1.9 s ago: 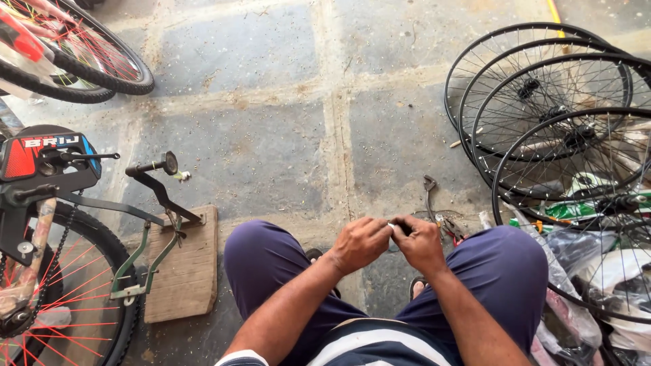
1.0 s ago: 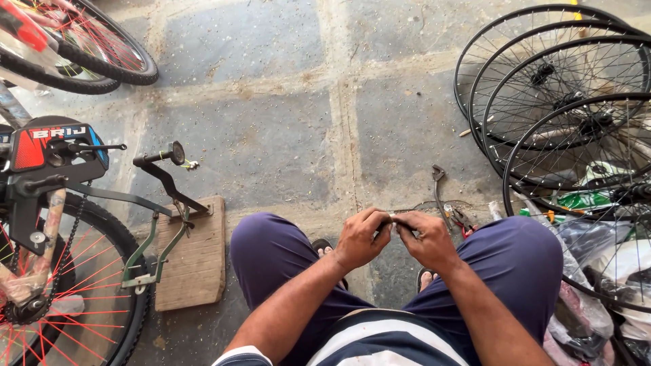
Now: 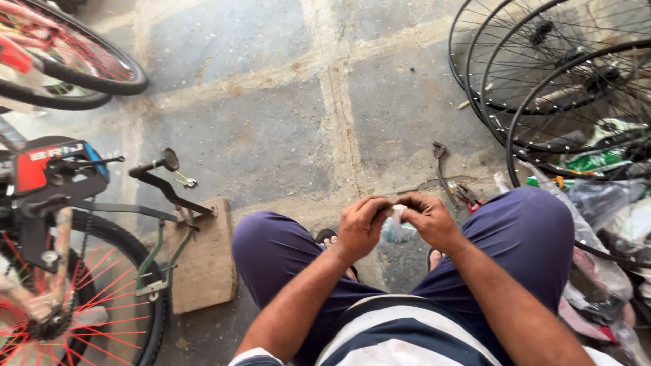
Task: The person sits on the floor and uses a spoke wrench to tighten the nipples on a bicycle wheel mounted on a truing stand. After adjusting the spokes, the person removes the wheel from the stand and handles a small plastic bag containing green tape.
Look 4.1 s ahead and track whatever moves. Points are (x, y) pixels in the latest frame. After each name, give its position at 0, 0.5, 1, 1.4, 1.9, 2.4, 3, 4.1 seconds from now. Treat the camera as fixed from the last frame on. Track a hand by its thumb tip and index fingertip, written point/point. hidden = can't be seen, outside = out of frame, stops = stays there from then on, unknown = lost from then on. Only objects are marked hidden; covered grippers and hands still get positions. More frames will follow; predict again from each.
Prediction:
small clear plastic bag: (397, 227) (386, 210) (392, 205) (391, 211) (390, 210) (390, 212) (397, 210) (399, 204)
left hand: (389, 213)/(389, 206) (383, 197)/(382, 188) (393, 208)/(393, 195) (393, 207)/(396, 203) (378, 199)/(382, 192) (382, 201)/(385, 180) (398, 216)/(405, 199) (382, 203)/(384, 188)
right hand: (400, 210)/(391, 203) (392, 214)/(392, 199) (402, 202)/(407, 196) (403, 202)/(402, 195) (420, 214)/(412, 216) (390, 242)/(383, 216) (396, 247)/(400, 244) (458, 203)/(453, 189)

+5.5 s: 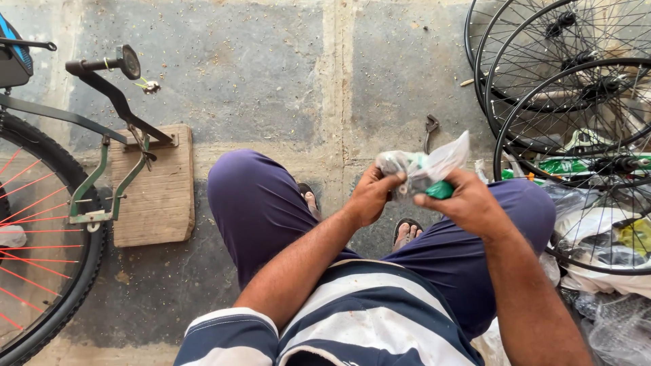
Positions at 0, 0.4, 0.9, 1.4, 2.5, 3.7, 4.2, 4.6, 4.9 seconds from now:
small clear plastic bag: (425, 165) (424, 159) (613, 244) (490, 286) (518, 278) stops
green rim tape strip: (437, 188) (472, 174) outside (528, 276) (407, 161) (444, 172) (421, 158) (409, 164) (408, 162)
folded green rim tape: hidden hidden hidden hidden (387, 141) (451, 154) (431, 147) (399, 154) (396, 146)
yellow rubber band: hidden hidden hidden hidden (395, 149) (442, 182) (418, 173) (401, 166) (397, 160)
left hand: (401, 176)/(404, 162) (376, 154)/(388, 152) (371, 160)/(375, 159) (379, 168)/(381, 164) (387, 152)/(389, 138) (377, 170)/(389, 172) (412, 190)/(410, 176) (385, 172)/(378, 160) (396, 166)/(397, 155)
right hand: (417, 201)/(418, 183) (448, 172)/(457, 160) (598, 286)/(631, 291) (508, 274)/(518, 269) (399, 163)/(399, 151) (437, 168)/(435, 141) (450, 149)/(421, 142) (408, 169)/(404, 161) (400, 179)/(401, 169)

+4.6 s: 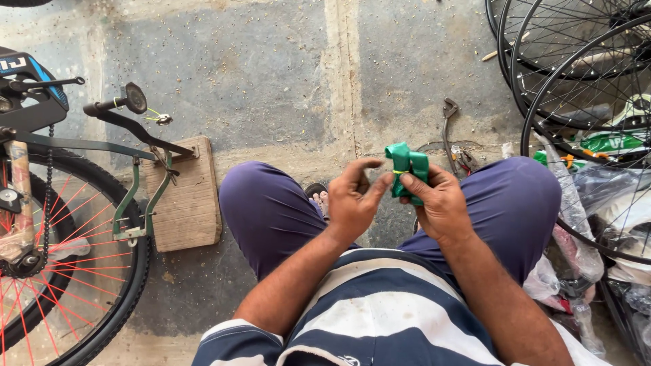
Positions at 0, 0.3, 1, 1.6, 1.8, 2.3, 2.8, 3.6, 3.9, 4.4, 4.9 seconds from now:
green rim tape strip: (409, 171) (405, 172) (406, 201) (432, 194) (397, 236) (442, 174) (435, 192) (459, 214) (464, 222) (543, 256) (554, 258)
folded green rim tape: (398, 161) (390, 156) (387, 190) (420, 178) (383, 222) (431, 157) (425, 175) (449, 203) (456, 210) (535, 244) (515, 260)
yellow rubber band: (401, 173) (392, 171) (364, 165) (365, 152) (361, 175) (400, 160) (357, 146) (455, 188) (470, 199) hidden hidden
left hand: (384, 180)/(378, 167) (390, 178)/(390, 167) (336, 137)/(332, 136) (325, 127)/(327, 129) (338, 128)/(340, 129) (380, 155)/(384, 157) (348, 145)/(354, 140) (427, 150)/(470, 171) (436, 154)/(481, 168) (525, 220)/(528, 210) (478, 193)/(484, 181)
right hand: (407, 177)/(404, 168) (398, 188)/(400, 177) (407, 213)/(404, 205) (441, 209)/(427, 192) (420, 235)/(405, 221) (446, 186)/(441, 178) (435, 203)/(433, 181) (455, 209)/(468, 197) (464, 214)/(477, 202) (524, 253)/(542, 249) (538, 248)/(544, 244)

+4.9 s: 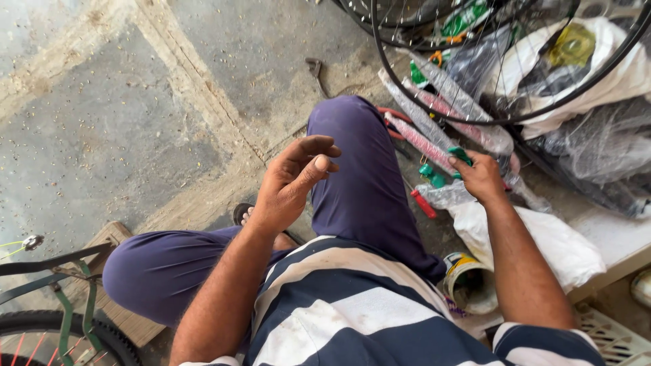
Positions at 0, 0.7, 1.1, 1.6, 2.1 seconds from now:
green rim tape strip: (461, 157) (308, 144) (250, 156) (229, 116) (233, 83)
left hand: (320, 163)/(330, 143) (280, 164)/(284, 152) (238, 183)/(230, 176) (185, 177)/(176, 162) (124, 181)/(114, 160)
right hand: (444, 156)/(448, 148) (332, 132)/(326, 119) (283, 127)/(280, 117) (310, 47)/(308, 35) outside

